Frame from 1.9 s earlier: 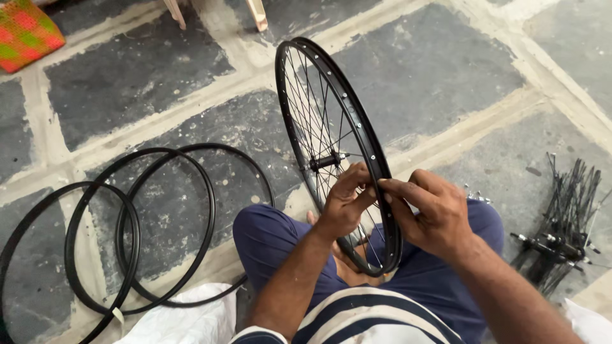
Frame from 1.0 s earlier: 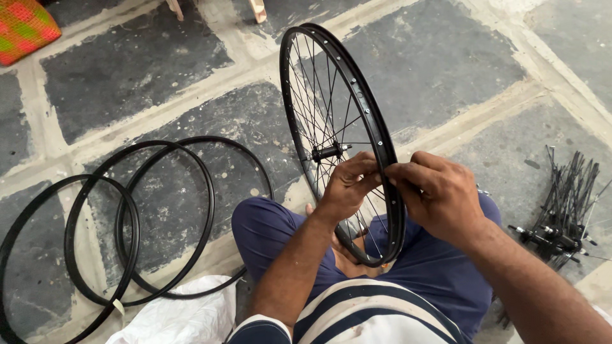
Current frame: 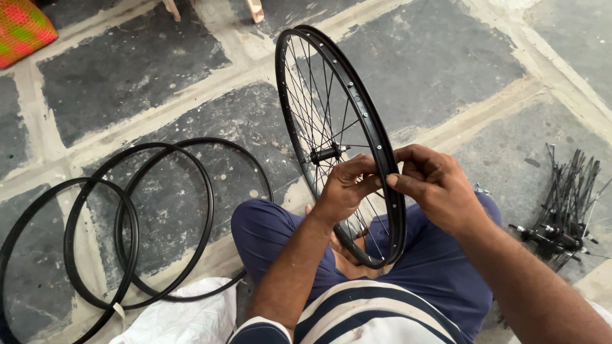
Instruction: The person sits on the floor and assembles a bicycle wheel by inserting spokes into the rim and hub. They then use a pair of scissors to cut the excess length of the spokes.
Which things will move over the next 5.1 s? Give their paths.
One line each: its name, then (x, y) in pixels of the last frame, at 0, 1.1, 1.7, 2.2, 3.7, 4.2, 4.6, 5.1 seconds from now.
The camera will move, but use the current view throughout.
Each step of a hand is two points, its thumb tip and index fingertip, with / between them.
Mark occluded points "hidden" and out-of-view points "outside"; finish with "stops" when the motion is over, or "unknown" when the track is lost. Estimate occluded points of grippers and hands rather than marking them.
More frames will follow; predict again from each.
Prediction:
black spoked bicycle wheel: (331, 152) (336, 159) (332, 159) (328, 158) (295, 158) (286, 154) (280, 150) (306, 168)
left hand: (385, 184)/(389, 174) (382, 197)/(386, 185) (377, 186)/(387, 181) (370, 182)/(374, 174) (363, 165)/(367, 163) (365, 162)/(358, 153) (241, 158)/(234, 156) (245, 159)/(238, 158)
right hand: (388, 180)/(386, 167) (387, 193)/(389, 183) (384, 194)/(383, 171) (376, 181)/(378, 158) (334, 139)/(347, 117) (342, 136)/(357, 117) (340, 144)/(350, 125) (376, 170)/(380, 162)

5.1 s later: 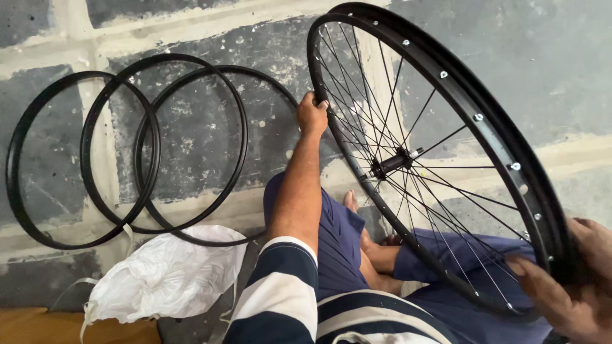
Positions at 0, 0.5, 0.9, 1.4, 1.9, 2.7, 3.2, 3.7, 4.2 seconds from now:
black spoked bicycle wheel: (402, 162) (400, 160) (402, 159) (402, 161) (400, 172) (404, 182) (399, 168) (399, 157) (406, 166)
left hand: (327, 101)/(321, 96) (328, 108)/(323, 104) (333, 116)/(330, 113) (330, 118)/(326, 112) (318, 83)/(314, 74) (326, 68)/(322, 52) (314, 99)/(308, 88) (338, 139)/(337, 141) (346, 146)/(343, 150)
right hand: (512, 248)/(522, 238) (527, 249)/(523, 239) (524, 259)/(519, 253) (523, 257)/(521, 247) (515, 249)/(523, 236) (517, 260)/(544, 260) (529, 245)/(521, 248) (537, 254)/(530, 261) (532, 222)/(524, 229)

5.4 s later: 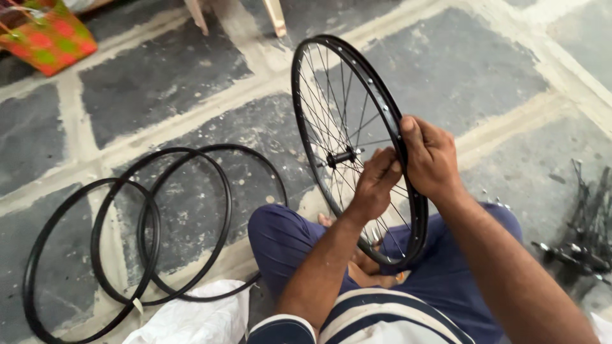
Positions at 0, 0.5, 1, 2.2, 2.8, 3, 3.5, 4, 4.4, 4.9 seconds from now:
black spoked bicycle wheel: (348, 156) (349, 162) (362, 157) (411, 177) (411, 181) (409, 181) (406, 182) (403, 184) stops
small silver spoke nipple: hidden hidden hidden hidden (499, 274) (484, 270) (473, 262) (475, 265) (471, 264) (469, 258)
left hand: (403, 164)/(405, 169) (394, 165)/(405, 155) (407, 159)/(416, 156) (464, 237)/(454, 233) (455, 239)/(447, 237) (454, 240)/(447, 237) (451, 242)/(444, 239) (450, 243)/(443, 241) (448, 238)/(444, 240) (452, 245)/(444, 241)
right hand: (406, 117)/(404, 138) (400, 120)/(401, 142) (413, 118)/(411, 138) (519, 254)/(524, 243) (501, 274)/(498, 266) (491, 271)/(487, 264) (478, 265)/(476, 259) (480, 266)/(475, 263) (477, 267)/(474, 261) (474, 261)/(472, 256)

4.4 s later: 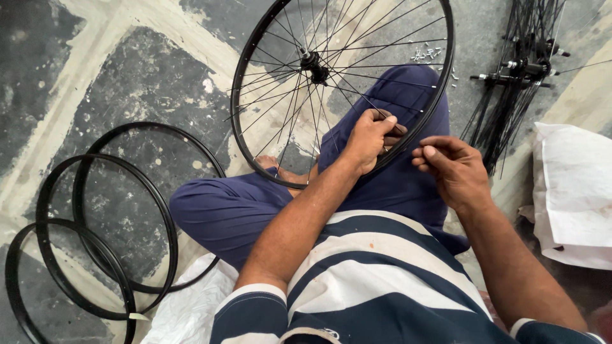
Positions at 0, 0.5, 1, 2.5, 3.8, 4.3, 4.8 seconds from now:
black spoked bicycle wheel: (319, 68) (319, 72) (317, 71) (309, 67) (170, 98) (138, 108) (137, 134)
small silver spoke nipple: (423, 148) (418, 143) (406, 140) hidden hidden hidden hidden
left hand: (392, 118)/(390, 118) (399, 124)/(391, 117) (399, 123)/(390, 116) (399, 122)/(391, 113) (284, 94)/(282, 86) (260, 110)/(263, 95) (274, 189)/(259, 170)
right hand: (429, 149)/(425, 142) (424, 146)/(422, 139) (408, 142)/(413, 136) (408, 138)/(435, 117) (311, 128)/(300, 112) (307, 107)/(288, 97) (294, 170)/(294, 155)

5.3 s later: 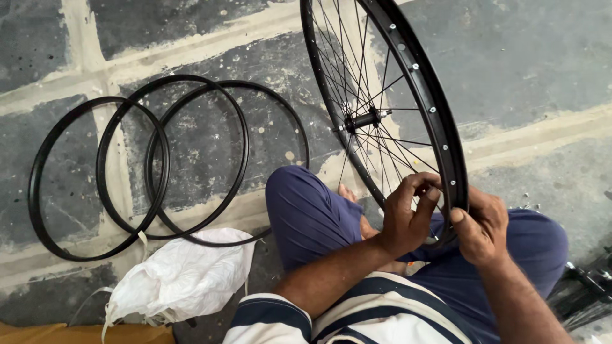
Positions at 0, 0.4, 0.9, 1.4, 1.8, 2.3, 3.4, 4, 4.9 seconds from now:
black spoked bicycle wheel: (370, 118) (375, 117) (393, 121) (399, 138) (400, 142) (403, 147) stops
left hand: (435, 191)/(433, 180) (308, 106)/(306, 106) (344, 91)/(340, 79) (360, 86)/(357, 78) (358, 87)/(355, 76) (379, 46)/(379, 34) (375, 36)/(374, 21) (398, 3)/outside (398, 3)/outside
right hand: (454, 212)/(446, 201) (469, 210)/(466, 212) (455, 248)/(461, 240) (451, 260)/(459, 261) (470, 266)/(472, 264) (462, 260)/(466, 264) (468, 257)/(460, 253) (466, 264)/(462, 260) (460, 274)/(461, 269)

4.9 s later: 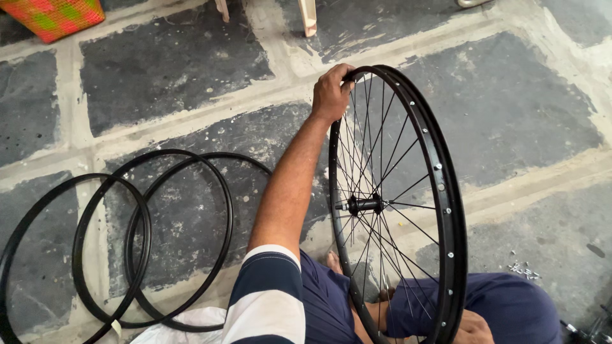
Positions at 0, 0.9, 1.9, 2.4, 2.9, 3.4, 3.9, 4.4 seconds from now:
black spoked bicycle wheel: (373, 204) (425, 194) (416, 199) (402, 191) (397, 189) stops
left hand: (352, 83)/(353, 72) (410, 294)/(401, 260) (442, 281)/(419, 264) (446, 247)/(433, 241) (447, 250)/(440, 249) (447, 260)/(440, 259) stops
right hand: (443, 333)/(443, 327) (496, 226)/(494, 236) (495, 274)/(487, 284) (465, 274)/(459, 283) (451, 276)/(452, 285) (452, 281)/(458, 277) (453, 280)/(458, 278) (454, 275)/(457, 273)

